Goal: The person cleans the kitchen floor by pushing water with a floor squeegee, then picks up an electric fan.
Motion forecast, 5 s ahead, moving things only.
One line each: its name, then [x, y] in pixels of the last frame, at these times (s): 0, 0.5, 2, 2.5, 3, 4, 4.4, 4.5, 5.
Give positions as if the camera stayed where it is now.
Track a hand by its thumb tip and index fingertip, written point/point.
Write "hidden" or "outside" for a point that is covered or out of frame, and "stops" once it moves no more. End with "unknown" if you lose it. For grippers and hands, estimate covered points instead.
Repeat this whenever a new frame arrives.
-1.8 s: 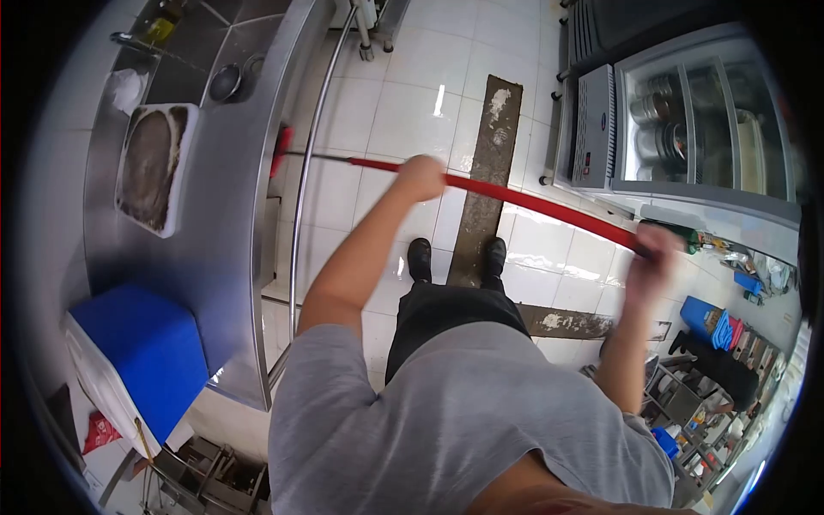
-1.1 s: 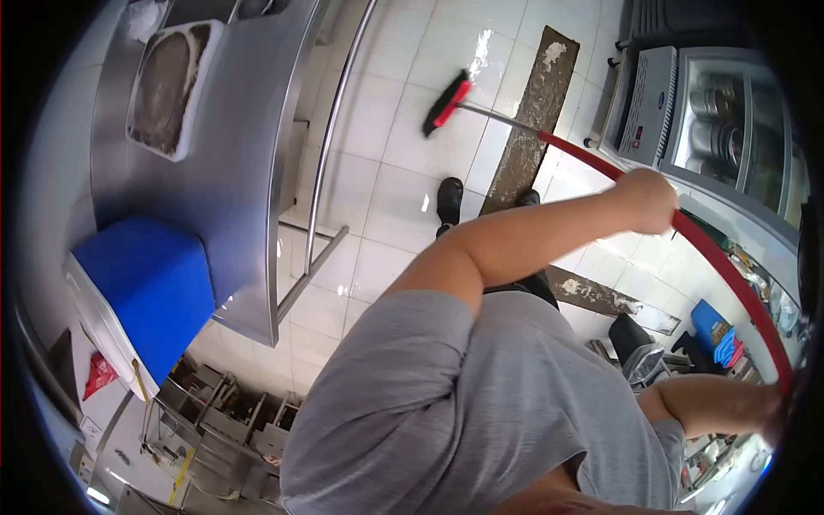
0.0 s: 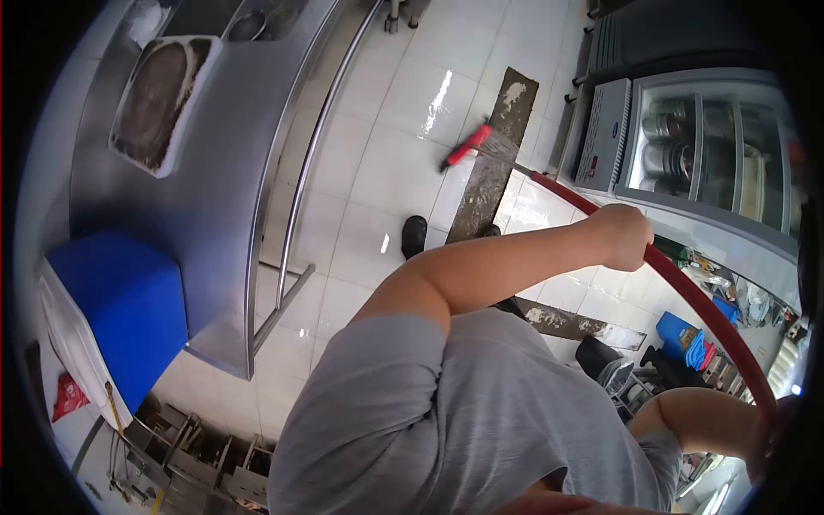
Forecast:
red long-handled floor squeegee: [579, 202] [464, 127] [700, 202] [725, 129] outside outside hidden hidden hidden
left hand: [629, 249]/[630, 246] [446, 126]/[437, 114] [664, 189]/[659, 186] [681, 150]/[676, 145] outside outside [684, 11]/[679, 12] [687, 6]/[681, 7] outside

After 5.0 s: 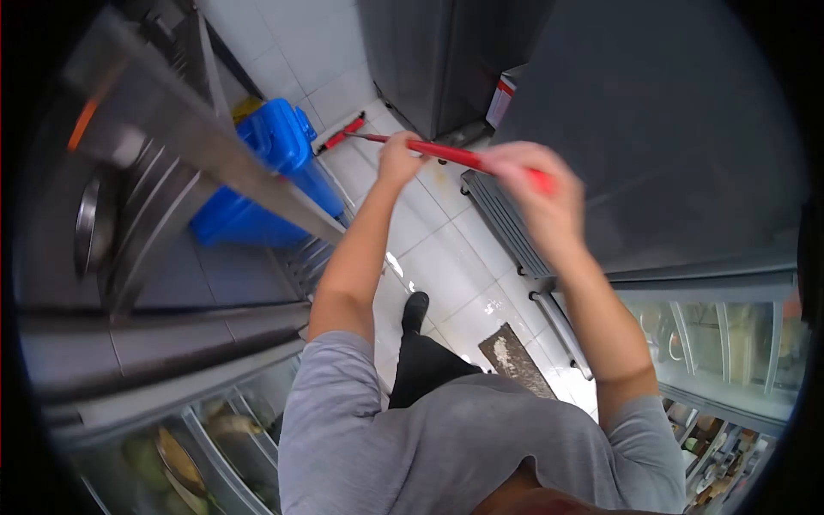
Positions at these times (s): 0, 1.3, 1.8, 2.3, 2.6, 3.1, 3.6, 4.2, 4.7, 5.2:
red long-handled floor squeegee: [431, 149] [461, 114] [454, 118] [508, 258] [411, 157] [437, 136] [453, 127] [454, 129] [443, 73] [368, 106]
left hand: [426, 158]/[419, 143] [478, 155]/[481, 147] [479, 160]/[472, 152] [545, 303]/[540, 296] [498, 180]/[476, 186] [481, 150]/[471, 143] [488, 141]/[472, 143] [494, 150]/[482, 149] [480, 102]/[469, 117] [383, 116]/[373, 111]
right hand: [499, 175]/[498, 178] [604, 61]/[605, 79] [561, 0]/[563, 30] unknown

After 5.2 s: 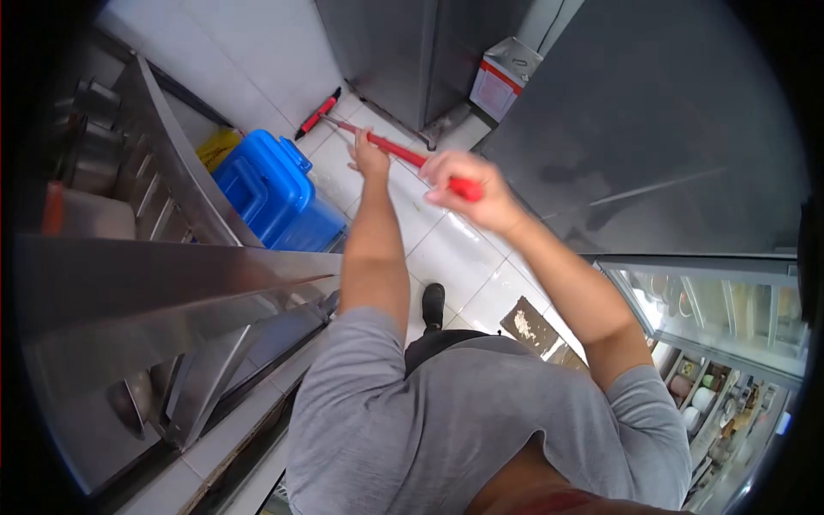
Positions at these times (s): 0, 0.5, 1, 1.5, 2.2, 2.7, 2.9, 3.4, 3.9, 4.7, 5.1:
red long-handled floor squeegee: [386, 145] [604, 304] [627, 329] [629, 376] [651, 455] [619, 388] [589, 372] [656, 464] [648, 456] [659, 454] [672, 466]
left hand: [388, 139]/[376, 134] [594, 319]/[595, 309] [590, 320]/[593, 315] [590, 353]/[588, 350] [628, 447]/[627, 446] [581, 371]/[580, 367] [547, 345]/[542, 341] [634, 460]/[634, 458] [628, 447]/[627, 444] [635, 444]/[635, 441] [649, 466]/[650, 463]
right hand: [435, 196]/[453, 190] [764, 416]/[747, 417] [716, 449]/[717, 447] [691, 443]/[690, 445] outside [675, 447]/[674, 446] [647, 429]/[651, 430] outside outside [683, 507]/[679, 512] outside

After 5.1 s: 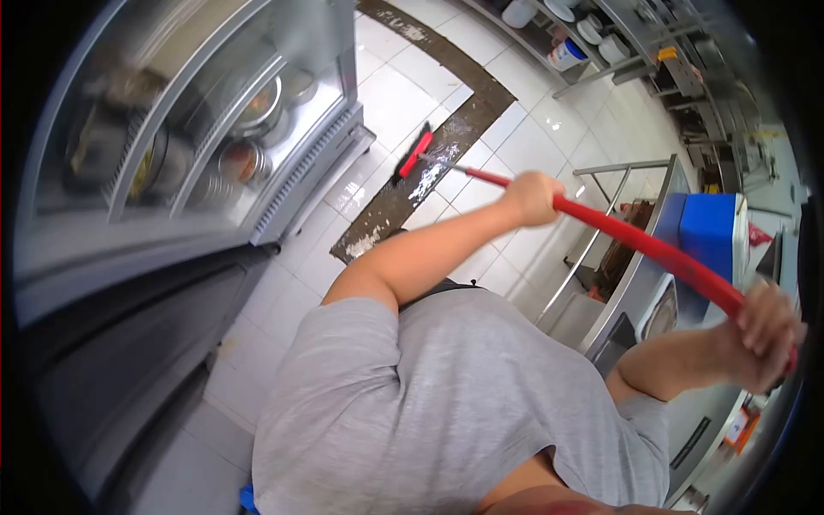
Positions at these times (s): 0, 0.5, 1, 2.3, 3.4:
red long-handled floor squeegee: [566, 206] [603, 166] [642, 78] outside outside
left hand: [555, 203]/[546, 202] [572, 183]/[566, 180] [612, 107]/[609, 102] outside outside
right hand: [779, 325]/[768, 340] [760, 241]/[770, 241] [773, 122]/[772, 134] unknown

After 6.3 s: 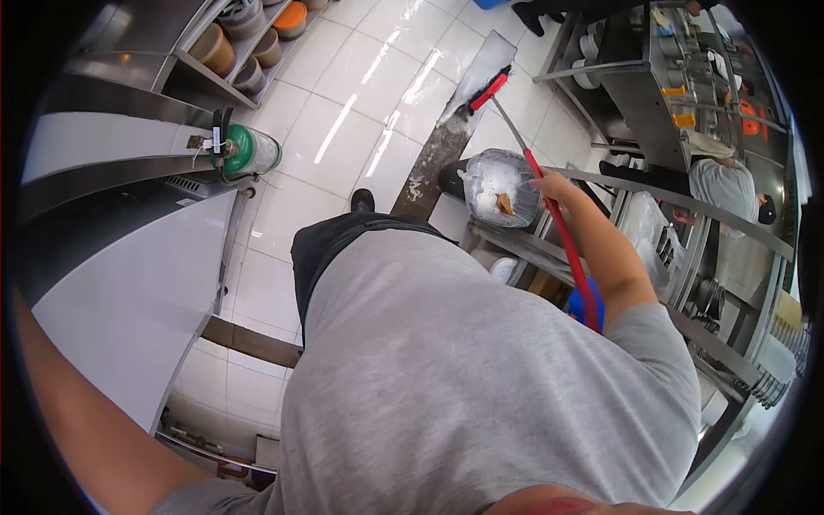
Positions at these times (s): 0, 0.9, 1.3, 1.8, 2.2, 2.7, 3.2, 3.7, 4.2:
red long-handled floor squeegee: hidden hidden [539, 190] [529, 177] [518, 166] [527, 180] [538, 154] [440, 101] [445, 33]

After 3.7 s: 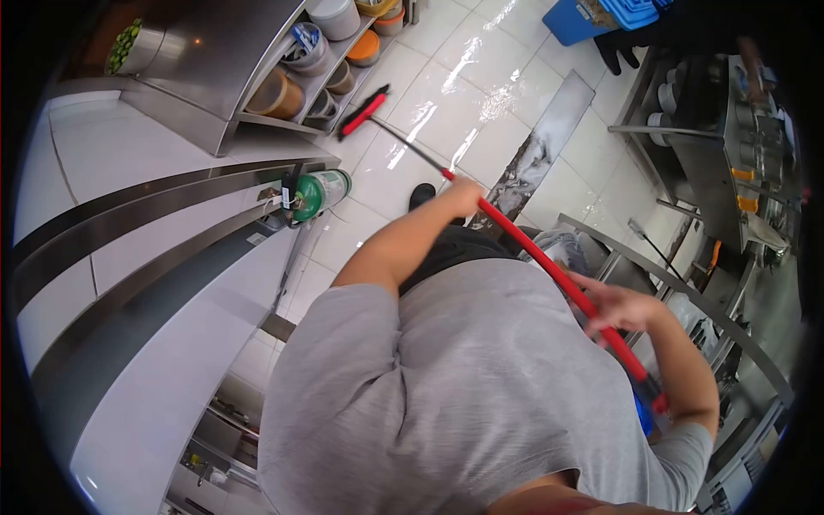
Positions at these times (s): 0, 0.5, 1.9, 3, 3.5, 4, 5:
red long-handled floor squeegee: [496, 215] [507, 157] [468, 348] [507, 345] [602, 210] [639, 150] [679, 241]
left hand: [483, 211]/[476, 204] [514, 143]/[500, 140] [508, 289]/[501, 277] [529, 272]/[525, 267] [578, 197]/[572, 182] [590, 134]/[583, 105] [634, 218]/[633, 211]

